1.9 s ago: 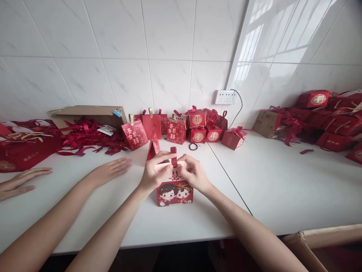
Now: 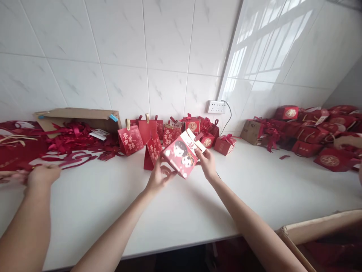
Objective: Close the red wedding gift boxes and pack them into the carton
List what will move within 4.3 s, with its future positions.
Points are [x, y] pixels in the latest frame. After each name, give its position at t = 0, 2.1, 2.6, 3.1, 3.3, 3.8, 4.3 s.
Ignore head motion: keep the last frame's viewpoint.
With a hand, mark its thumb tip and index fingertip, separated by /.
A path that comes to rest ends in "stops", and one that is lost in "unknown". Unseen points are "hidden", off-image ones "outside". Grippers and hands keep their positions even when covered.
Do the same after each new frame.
red floral gift box with red loop: [153, 152] [153, 152] [155, 151] [172, 160] [180, 172] [177, 174] [175, 184]
left hand: [176, 172]/[167, 152] [187, 184]/[188, 186] [163, 157]/[158, 149] [160, 158]/[162, 157] [174, 167]/[175, 164] [176, 161]/[170, 156] [174, 163]/[174, 163]

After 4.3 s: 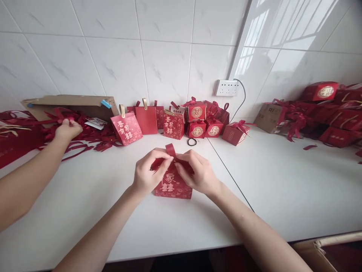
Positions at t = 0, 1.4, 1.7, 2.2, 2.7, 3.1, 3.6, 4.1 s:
red floral gift box with red loop: [173, 181] [171, 184] [170, 184] [171, 185] [172, 185] [172, 185] [173, 185] [182, 155]
left hand: [170, 158]/[170, 158] [168, 162]/[175, 150] [168, 161]/[176, 149] [169, 160]/[176, 149] [170, 161]/[177, 149] [170, 161]/[172, 144] [171, 162]/[163, 151] [177, 169]/[165, 144]
right hand: [179, 164]/[175, 159] [177, 164]/[178, 158] [178, 163]/[178, 162] [179, 160]/[177, 163] [179, 161]/[178, 165] [179, 162]/[180, 166] [178, 162]/[181, 166] [203, 141]/[205, 145]

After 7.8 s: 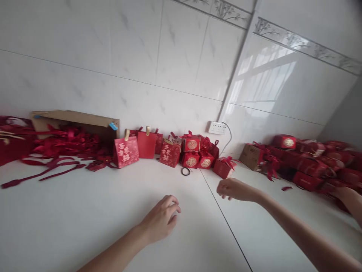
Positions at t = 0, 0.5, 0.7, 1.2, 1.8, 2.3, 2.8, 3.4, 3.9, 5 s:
red floral gift box with gold loop: [127, 151] [127, 151] [126, 153] [166, 166] [166, 197] [171, 203] [168, 202] [167, 203] [169, 207] [170, 207]
right hand: [218, 192]/[219, 196] [115, 161]/[122, 161] [111, 153]/[120, 153] [162, 164]/[166, 169] [175, 192]/[174, 193] [179, 184]/[177, 183] [176, 187]/[168, 184] [176, 186]/[175, 185] stops

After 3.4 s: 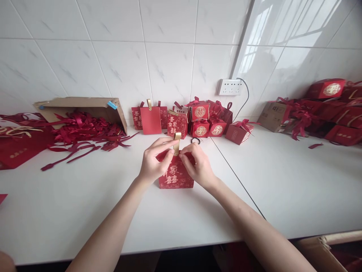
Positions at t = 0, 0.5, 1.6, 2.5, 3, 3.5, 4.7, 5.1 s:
red floral gift box with gold loop: [176, 172] [178, 174] [180, 174] [185, 150] [182, 148] [178, 148] [196, 163] [197, 163]
left hand: [173, 150]/[180, 142] [174, 156]/[183, 144] [177, 154]/[177, 157] [181, 161]/[167, 138] [184, 171]/[162, 138] [160, 142]/[158, 139] [185, 181]/[184, 160] [186, 183]/[184, 160]
right hand: [183, 155]/[181, 155] [183, 155]/[181, 157] [185, 155]/[183, 156] [207, 139]/[209, 141] [195, 144]/[193, 146] [196, 144]/[192, 145] [213, 138]/[214, 150] [215, 136]/[214, 148]

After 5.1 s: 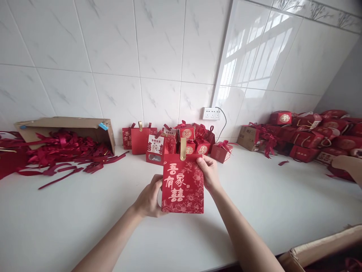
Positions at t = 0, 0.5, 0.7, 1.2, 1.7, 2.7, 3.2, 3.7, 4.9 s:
red floral gift box with gold loop: [183, 184] [182, 181] [183, 181] [181, 180] [169, 192] [166, 196] [165, 196] [177, 176] [173, 180]
left hand: [173, 205]/[171, 180] [170, 198]/[173, 179] [170, 198]/[173, 178] [170, 199]/[171, 177] [160, 172]/[152, 161] [162, 175]/[169, 166] [162, 174]/[166, 162] [168, 179]/[167, 164] [165, 179]/[161, 168]
right hand: [197, 158]/[198, 168] [189, 155]/[189, 161] [190, 155]/[189, 161] [191, 159]/[187, 160] [176, 175]/[177, 176] [169, 176]/[178, 182] [169, 174]/[177, 180] [194, 155]/[189, 162] unknown

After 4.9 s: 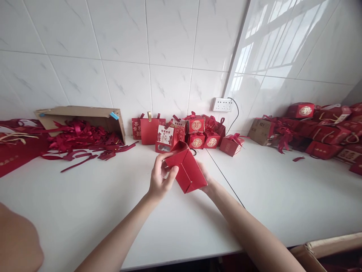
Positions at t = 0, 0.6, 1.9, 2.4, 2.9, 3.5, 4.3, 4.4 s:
red floral gift box with gold loop: [186, 168] [189, 163] outside hidden hidden hidden hidden hidden
red and white gift box with window: [165, 139] [165, 139] [165, 139] [165, 139] [165, 139] [163, 144] [180, 180] [180, 181]
left hand: [178, 167]/[173, 156] [183, 180]/[171, 163] [196, 188]/[194, 187] [198, 189]/[197, 192] [191, 190]/[193, 196] [185, 188]/[186, 192] [171, 160]/[175, 155] [173, 160]/[176, 159]

